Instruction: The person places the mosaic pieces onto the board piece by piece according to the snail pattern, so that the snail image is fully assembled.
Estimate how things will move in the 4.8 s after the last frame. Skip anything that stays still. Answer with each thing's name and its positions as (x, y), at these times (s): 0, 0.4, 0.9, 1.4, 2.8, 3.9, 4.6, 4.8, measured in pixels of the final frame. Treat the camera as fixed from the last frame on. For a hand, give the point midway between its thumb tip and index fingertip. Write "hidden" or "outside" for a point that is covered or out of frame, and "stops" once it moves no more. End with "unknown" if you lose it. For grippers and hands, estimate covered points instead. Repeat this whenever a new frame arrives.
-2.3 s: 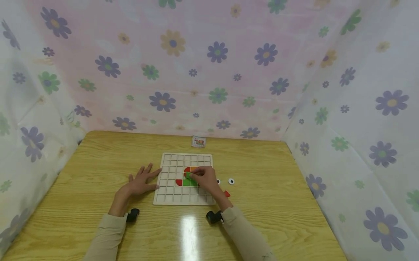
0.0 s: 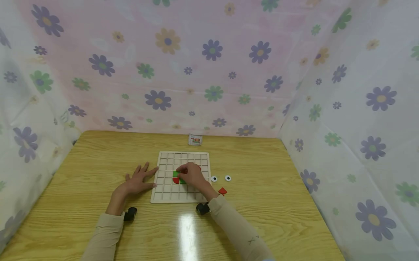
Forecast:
red quarter-circle tile: (223, 191) (223, 191) hidden hidden (220, 192) (216, 189) (210, 185) (209, 184)
right hand: (180, 173) (188, 173) (199, 183) (218, 189) (224, 193) (220, 188) (214, 186) (212, 183)

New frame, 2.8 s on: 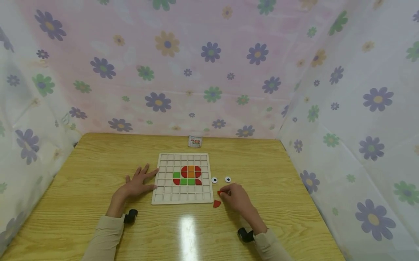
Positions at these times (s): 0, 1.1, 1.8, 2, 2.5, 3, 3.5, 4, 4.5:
red quarter-circle tile: (220, 193) (216, 190) (210, 186) (209, 185) (202, 185) (199, 182) (194, 177) (186, 171) (183, 166)
right hand: (224, 194) (220, 189) (214, 186) (212, 184) (206, 185) (202, 182) (197, 176) (190, 169) (186, 165)

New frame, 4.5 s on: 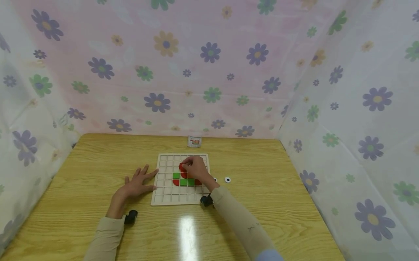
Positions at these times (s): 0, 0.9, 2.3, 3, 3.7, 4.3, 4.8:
right hand: (185, 165) (180, 167) (179, 169) (195, 173) (218, 204) (220, 205) (222, 208)

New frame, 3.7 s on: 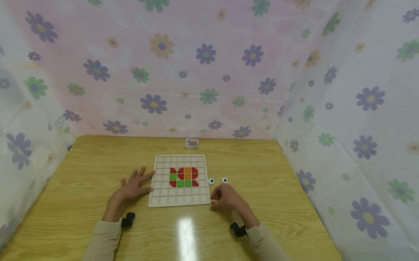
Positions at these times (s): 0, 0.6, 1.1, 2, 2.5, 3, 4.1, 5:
red quarter-circle tile: (213, 204) (214, 204) (216, 205) (218, 203) (215, 198) (209, 191) (190, 184) (179, 168)
right hand: (215, 205) (217, 206) (219, 208) (218, 208) (216, 199) (211, 191) (194, 183) (183, 167)

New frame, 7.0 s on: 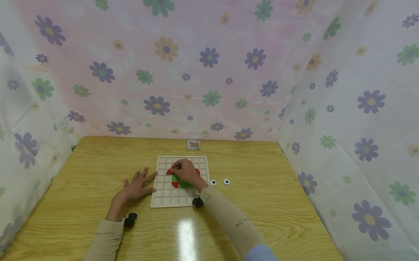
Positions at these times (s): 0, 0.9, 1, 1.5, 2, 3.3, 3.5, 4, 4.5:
right hand: (173, 171) (172, 172) (172, 173) (172, 172) (172, 172) (188, 168) (197, 173) (216, 181) (216, 184)

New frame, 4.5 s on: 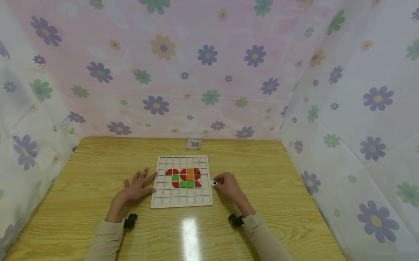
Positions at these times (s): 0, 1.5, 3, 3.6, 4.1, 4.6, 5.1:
round white eye tile: (214, 183) (209, 179) (173, 165) stops
right hand: (217, 184) (213, 179) (177, 164) (174, 163) (173, 165) (174, 163) (197, 171)

